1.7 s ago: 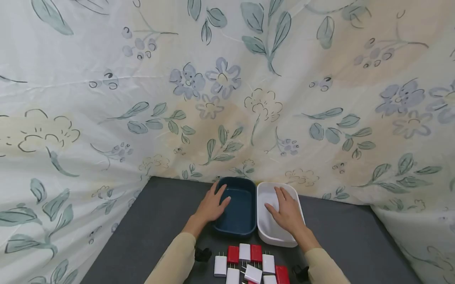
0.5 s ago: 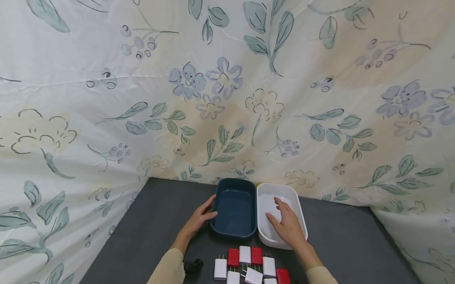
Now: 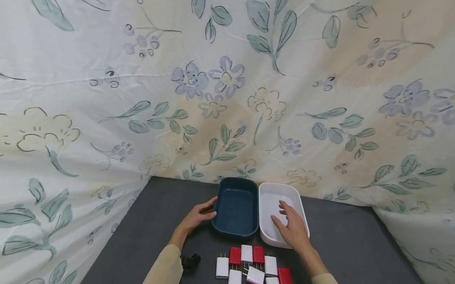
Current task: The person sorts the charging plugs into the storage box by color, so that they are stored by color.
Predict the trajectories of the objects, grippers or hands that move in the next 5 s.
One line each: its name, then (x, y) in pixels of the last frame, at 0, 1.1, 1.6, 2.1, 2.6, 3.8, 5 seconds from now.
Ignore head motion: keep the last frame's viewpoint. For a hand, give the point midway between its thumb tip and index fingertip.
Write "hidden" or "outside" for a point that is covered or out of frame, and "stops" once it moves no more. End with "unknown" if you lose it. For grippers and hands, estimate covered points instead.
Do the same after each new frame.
right hand: (277, 210) (281, 228) (282, 242) (281, 255) (284, 263) (292, 275) (291, 268)

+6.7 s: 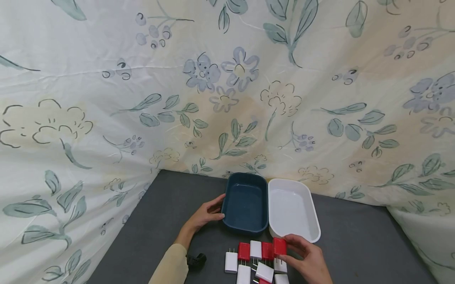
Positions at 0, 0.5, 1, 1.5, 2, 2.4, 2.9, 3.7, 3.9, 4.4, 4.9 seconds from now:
red charging plug: (280, 246) (277, 242) (275, 234) (269, 230) (264, 226) (260, 223) (253, 219) (244, 215) (243, 214) (238, 209) (235, 208)
right hand: (281, 246) (280, 241) (278, 232) (272, 228) (267, 225) (263, 221) (257, 217) (248, 213) (246, 211) (242, 208) (239, 205)

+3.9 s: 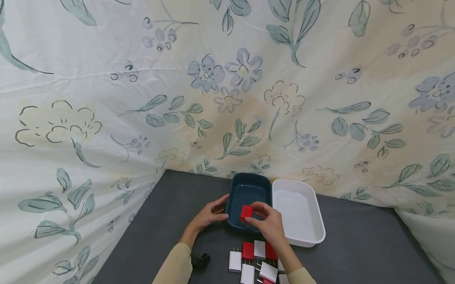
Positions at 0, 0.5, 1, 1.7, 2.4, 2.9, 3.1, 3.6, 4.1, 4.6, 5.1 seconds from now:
red charging plug: (247, 213) (242, 209) (239, 207) (237, 210) (242, 208) stops
right hand: (250, 211) (246, 207) (243, 205) (242, 204) (246, 205) (248, 207) (250, 208) (254, 212) (259, 217) (266, 222) (272, 229)

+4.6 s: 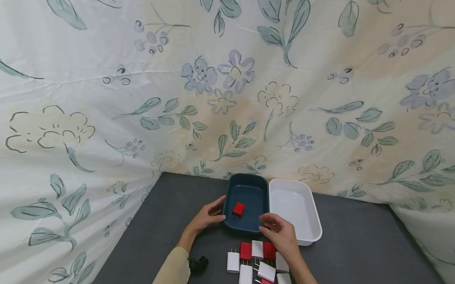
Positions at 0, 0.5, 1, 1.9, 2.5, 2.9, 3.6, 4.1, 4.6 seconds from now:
right hand: (262, 222) (269, 230) (272, 237) (279, 249) (283, 253) (284, 258) (286, 260) (286, 258) (287, 256)

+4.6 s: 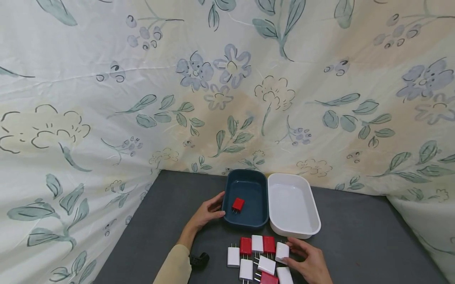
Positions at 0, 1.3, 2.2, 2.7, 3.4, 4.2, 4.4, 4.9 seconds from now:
white charging plug: (282, 252) (287, 238) (286, 225) (286, 218) (284, 213) (286, 207) (286, 205) (284, 209)
right hand: (286, 250) (292, 237) (292, 224) (291, 217) (290, 212) (292, 206) (292, 205) (294, 202)

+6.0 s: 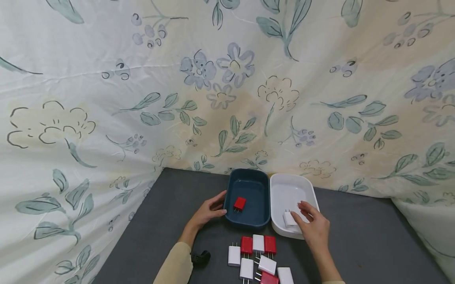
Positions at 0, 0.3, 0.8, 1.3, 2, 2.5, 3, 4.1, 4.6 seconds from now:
right hand: (299, 208) (298, 210) (297, 211) (296, 214) (290, 223) (286, 231) (279, 241) (275, 244) (275, 245)

